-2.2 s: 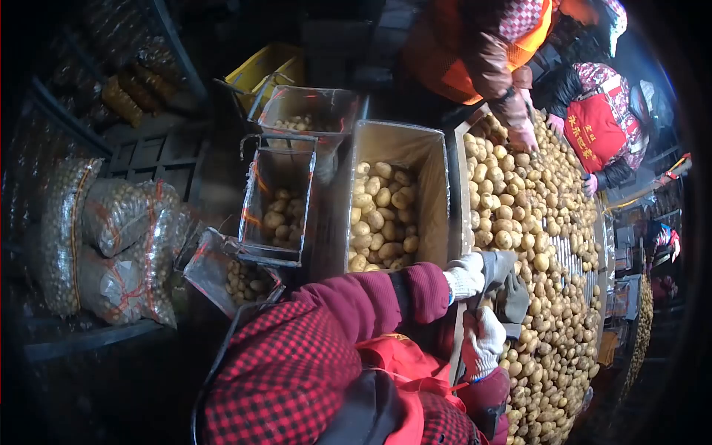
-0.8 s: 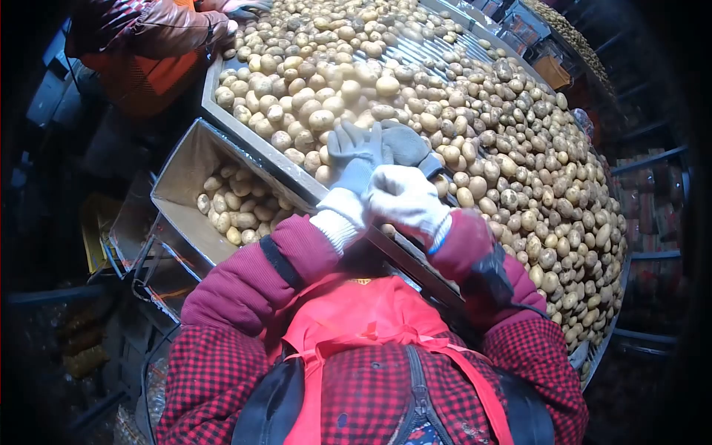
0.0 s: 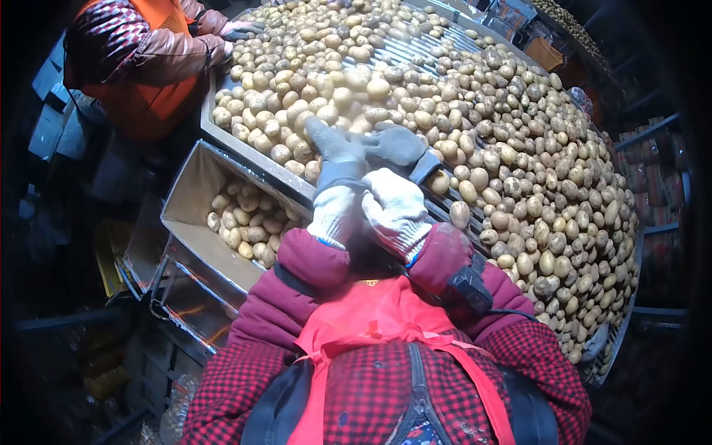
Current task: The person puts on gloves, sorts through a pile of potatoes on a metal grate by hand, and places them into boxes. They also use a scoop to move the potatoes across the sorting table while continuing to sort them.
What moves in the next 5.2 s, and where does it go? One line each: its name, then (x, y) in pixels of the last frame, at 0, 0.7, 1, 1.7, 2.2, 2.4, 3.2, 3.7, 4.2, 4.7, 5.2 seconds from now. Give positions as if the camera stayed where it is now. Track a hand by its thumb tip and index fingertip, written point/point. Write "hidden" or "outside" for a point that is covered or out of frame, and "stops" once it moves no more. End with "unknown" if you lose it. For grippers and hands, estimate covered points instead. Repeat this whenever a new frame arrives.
grey work glove: (338, 154) (326, 152) (332, 151) (345, 152) (340, 151) (338, 145) (354, 134) (352, 144) (336, 148) (337, 150) (330, 144)
left hand: (347, 190)/(346, 172) (323, 120)/(332, 103) (324, 105)/(350, 92) (376, 139)/(364, 135) (381, 133)/(366, 109) (362, 110)/(366, 100) (378, 140)/(381, 124) (380, 143)/(379, 127) (374, 157)/(378, 130) (366, 166)/(370, 144) (354, 122)/(350, 99)
right hand: (366, 197)/(365, 185) (334, 240)/(340, 232) (335, 245)/(339, 239) (359, 189)/(364, 179) (348, 194)/(351, 194) (346, 203)/(346, 200) (347, 175)/(360, 158) (362, 163)/(363, 161) (336, 174)/(341, 165) (337, 161)/(332, 153) (335, 195)/(323, 187)

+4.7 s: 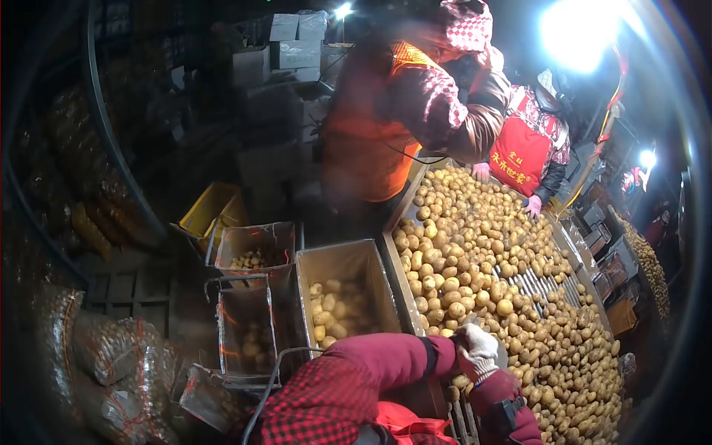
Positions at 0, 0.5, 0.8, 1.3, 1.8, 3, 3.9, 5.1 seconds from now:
grey work glove: (462, 334) (469, 330) (469, 338) (454, 317) (466, 332) (480, 334) (436, 320) hidden
grey work glove: (500, 355) (500, 355) (500, 355) (500, 355) (500, 355) (500, 355) (500, 355) (511, 367)
left hand: (468, 356)/(480, 343) (489, 325)/(495, 309) (489, 328)/(497, 318) (476, 304)/(476, 284) (492, 319)/(487, 308) (503, 311)/(502, 304) (468, 318)/(461, 321) (502, 353)/(513, 348)
right hand: (460, 341)/(461, 334) (451, 362)/(450, 353) (453, 368)/(451, 359) (462, 358)/(469, 351) (450, 367)/(460, 356) (462, 377)/(463, 367) (485, 390)/(484, 384) (506, 389)/(509, 375)

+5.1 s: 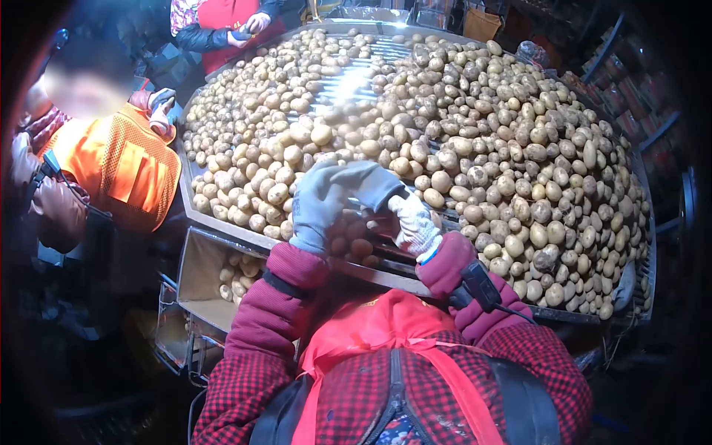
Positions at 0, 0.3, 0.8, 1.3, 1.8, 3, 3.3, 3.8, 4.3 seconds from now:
grey work glove: (365, 181) (379, 181) (365, 214) (379, 218) (413, 210) (391, 185) (388, 175) (372, 172) (370, 164)
left hand: (335, 185)/(341, 169) (345, 194)/(331, 180) (375, 235)/(372, 232) (378, 232)/(367, 228) (418, 254)/(403, 260) (407, 245)/(400, 245) (418, 248)/(409, 249) (411, 249)/(400, 251) (403, 230)/(390, 239)
right hand: (375, 211)/(368, 193) (396, 185)/(390, 169) (376, 222)/(366, 209) (386, 237)/(390, 233) (420, 243)/(414, 228) (374, 148)/(356, 155) (357, 173)/(350, 151) (364, 146)/(342, 137) (344, 139)/(336, 147)

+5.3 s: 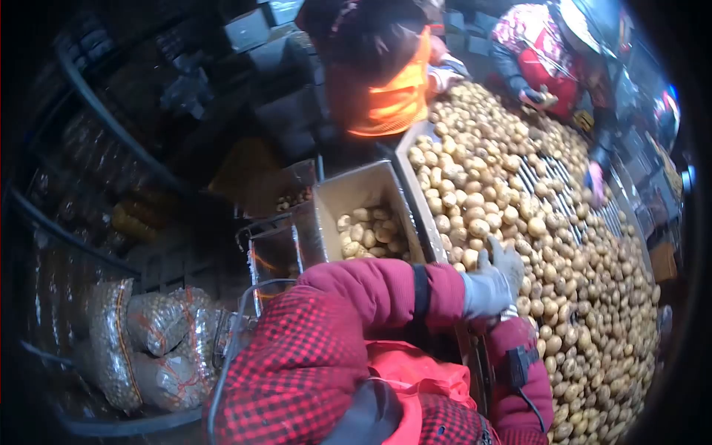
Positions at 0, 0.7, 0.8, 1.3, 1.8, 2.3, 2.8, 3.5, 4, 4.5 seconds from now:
grey work glove: (506, 267) (558, 283) (553, 281) (560, 282) (575, 286) (576, 294) (603, 298) (581, 314) (580, 308) (582, 319)
left hand: (489, 315)/(490, 307) (530, 310)/(529, 302) (526, 315)/(526, 305) (519, 314)/(519, 304) (542, 290)/(548, 284) (549, 297)/(553, 296) (503, 355)/(516, 348) (529, 340)/(542, 326) (545, 318)/(548, 308) (542, 338)/(541, 333)
right hand: (490, 250)/(497, 242) (583, 269)/(568, 240) (587, 269)/(572, 243) (586, 259)/(581, 239) (612, 272)/(602, 240) (620, 285)/(614, 241) (640, 299)/(642, 250) (609, 288)/(610, 268) (616, 293)/(620, 266) (613, 294)/(623, 278)

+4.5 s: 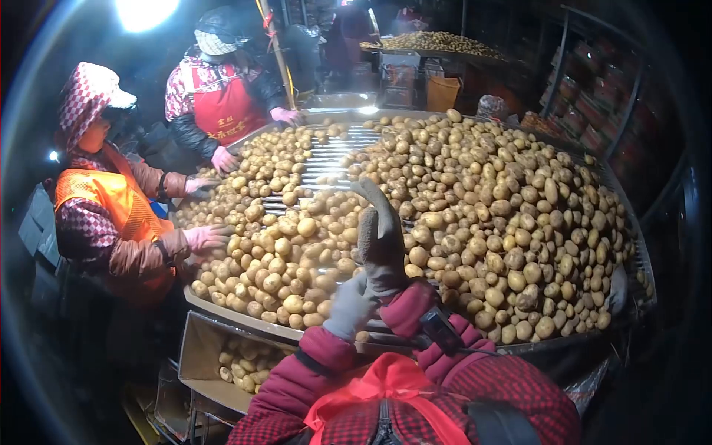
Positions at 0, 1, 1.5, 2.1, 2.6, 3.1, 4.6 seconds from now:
grey work glove: (382, 239) (382, 280) hidden hidden hidden hidden hidden
left hand: (384, 281)/(383, 276) (396, 331)/(390, 328) (347, 315)/(350, 297) (324, 304)/(323, 283) (325, 303)/(323, 284) (325, 302)/(324, 283) (284, 302)/(282, 289)
right hand: (364, 206)/(364, 183) (358, 254)/(346, 254) (458, 268)/(468, 234) (375, 203)/(395, 177) (343, 189)/(353, 170) (417, 145)/(424, 133) (338, 146)/(349, 139)

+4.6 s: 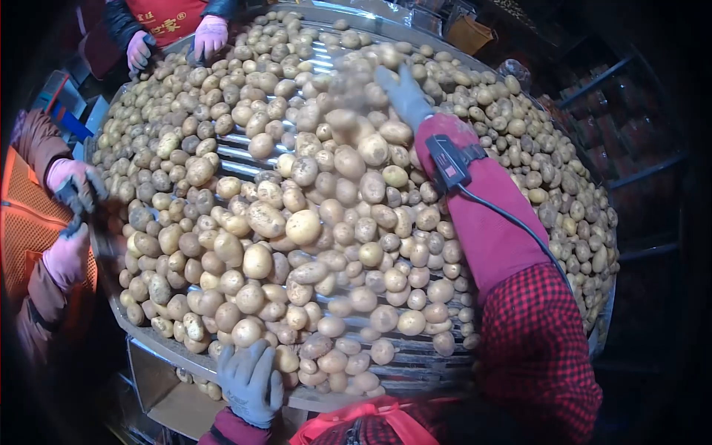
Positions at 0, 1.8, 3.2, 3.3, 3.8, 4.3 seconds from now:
right hand: (377, 75)/(390, 67) (495, 250)/(504, 233) (457, 173)/(469, 131) (543, 192)/(551, 173) (492, 196)/(512, 179) (296, 143)/(323, 99)

